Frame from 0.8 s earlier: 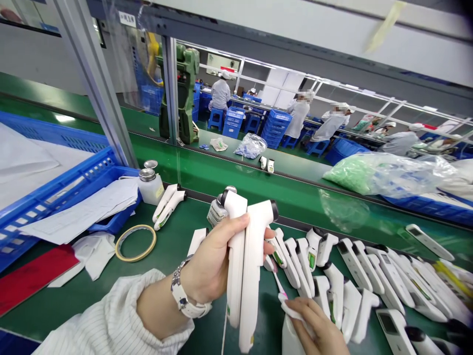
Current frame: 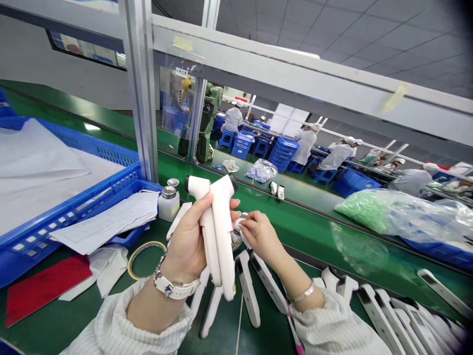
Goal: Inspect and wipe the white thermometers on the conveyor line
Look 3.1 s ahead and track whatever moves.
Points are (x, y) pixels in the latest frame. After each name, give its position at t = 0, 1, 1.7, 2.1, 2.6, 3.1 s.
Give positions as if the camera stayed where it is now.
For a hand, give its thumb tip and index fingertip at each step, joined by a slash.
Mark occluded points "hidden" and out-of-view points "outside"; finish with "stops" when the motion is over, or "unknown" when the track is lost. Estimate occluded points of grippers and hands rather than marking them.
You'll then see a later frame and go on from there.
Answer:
pair of white thermometers: (217, 232) (250, 263) (261, 276) (255, 264) (235, 233) (238, 240)
white wiping cloth: (241, 227) (270, 244) (280, 245) (271, 273) hidden hidden
left hand: (214, 195)/(231, 195) (257, 221)/(261, 215) (273, 237)/(278, 230) (266, 229)/(270, 224) (239, 204)/(245, 202) (240, 207)/(253, 212)
right hand: (243, 225)/(238, 225) (282, 252)/(276, 241) (296, 263)/(280, 249) (278, 274)/(264, 270) (245, 223)/(240, 229) (247, 225)/(246, 230)

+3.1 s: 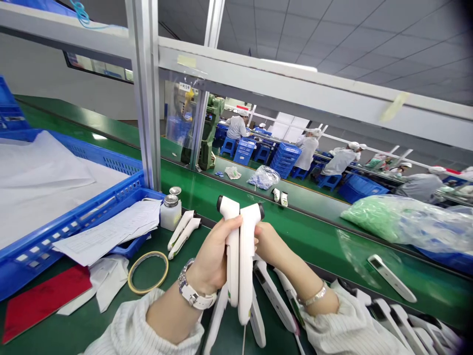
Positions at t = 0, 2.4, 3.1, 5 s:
pair of white thermometers: (240, 252) (273, 294) (275, 298) (274, 300)
pink and white toothbrush: (299, 345) (292, 328) (289, 326) (296, 333)
left hand: (242, 218)/(255, 222) (281, 252)/(290, 259) (281, 253)/(291, 265) (285, 253)/(287, 252)
right hand: (249, 234)/(249, 241) outside/(290, 339) outside/(293, 334) outside/(303, 336)

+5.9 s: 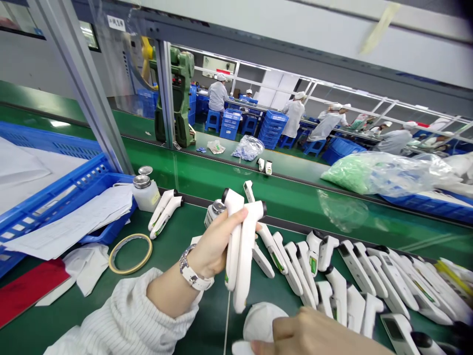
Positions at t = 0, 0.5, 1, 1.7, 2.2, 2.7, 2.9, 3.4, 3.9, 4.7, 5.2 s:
pair of white thermometers: (241, 245) (211, 221) (203, 223) (271, 267) (306, 305) (318, 316) (328, 317) (330, 321) (330, 321) (342, 331) (342, 333)
white thermometer: (249, 192) hidden hidden outside outside stops
pink and white toothbrush: (245, 348) (272, 299) stops
left hand: (248, 210)/(254, 212) (215, 186)/(229, 190) (203, 183)/(223, 189) (277, 235)/(287, 232) (311, 260)/(316, 260) (312, 264)/(325, 263) (325, 281)/(322, 261) (331, 290)/(323, 262) (337, 299)/(329, 273) (361, 325)/(346, 288) (362, 329)/(348, 291)
right hand: (281, 350)/(254, 343) (256, 210)/(253, 204) (240, 196)/(241, 193) outside (320, 349)/(298, 298) outside/(323, 314) outside/(329, 312) outside/(343, 315) (340, 351)/(340, 312) (342, 352)/(327, 314) (320, 349)/(324, 314)

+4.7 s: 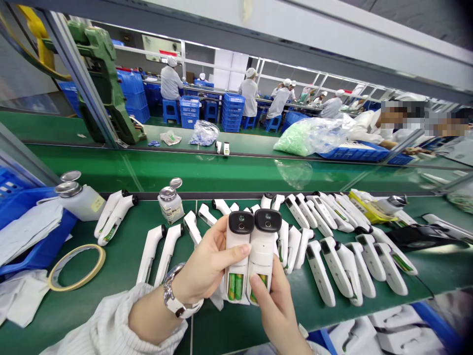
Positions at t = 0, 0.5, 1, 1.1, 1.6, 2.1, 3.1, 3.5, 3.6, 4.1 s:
pair of white thermometers: (251, 254) (252, 256) (249, 257) (250, 258) (248, 249) (248, 248) (241, 255) (225, 251) (223, 251) (222, 258)
white wiping cloth: (219, 299) (219, 299) (219, 299) (219, 299) (219, 299) (219, 299) (219, 299) (219, 299) (214, 291) (241, 242)
left hand: (254, 244)/(251, 223) (255, 246)/(251, 224) (239, 229)/(247, 223) (246, 237)/(248, 224) (242, 227)/(229, 199) (231, 219)/(233, 204) (229, 215)/(228, 206) (230, 214)/(217, 198) stops
right hand: (255, 269)/(250, 248) (244, 274)/(250, 249) (237, 275)/(246, 252) (240, 274)/(247, 252) (253, 266)/(256, 244) (255, 269)/(254, 241) (245, 283)/(248, 243) (237, 283)/(227, 264) (224, 294)/(216, 278) (253, 254)/(244, 240)

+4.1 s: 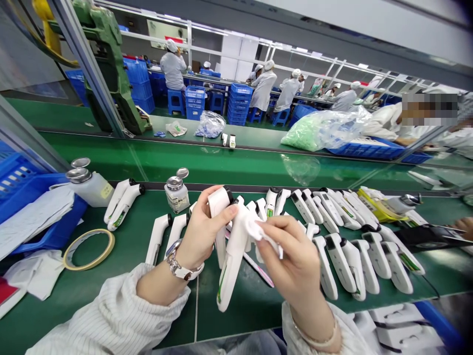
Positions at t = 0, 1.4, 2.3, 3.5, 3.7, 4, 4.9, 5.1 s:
pair of white thermometers: (230, 247) (239, 240) (251, 233) (255, 237) (256, 237) (256, 237) (252, 238) (252, 240)
white wiping cloth: (253, 231) (231, 302) stops
left hand: (236, 204)/(223, 189) (219, 194)/(236, 206) (232, 207)/(233, 194) (236, 205)/(240, 192) (242, 209)/(241, 192) (238, 207)/(240, 192) (236, 212)/(261, 219) (236, 213)/(260, 220)
right hand: (261, 244)/(253, 230) (245, 256)/(235, 240) (251, 251)/(254, 232) (252, 255)/(254, 234) (254, 256)/(256, 234) (253, 256)/(256, 234) (279, 247)/(259, 232) (280, 249)/(259, 233)

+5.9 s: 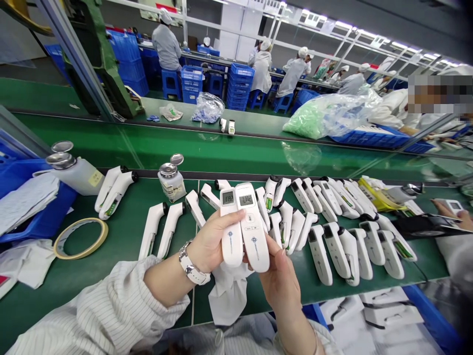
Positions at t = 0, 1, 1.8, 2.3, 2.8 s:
pair of white thermometers: (242, 227) (226, 208) (240, 220) (245, 217) (243, 217)
white wiping cloth: (228, 293) (218, 273) (222, 288) stops
left hand: (243, 209)/(249, 208) (231, 192)/(225, 186) (246, 205)/(238, 196) (234, 200)/(242, 190) (242, 203)/(243, 191)
right hand: (278, 248)/(254, 230) (233, 279)/(219, 260) (260, 241)/(251, 221) (254, 250)/(266, 219) (243, 256)/(259, 224)

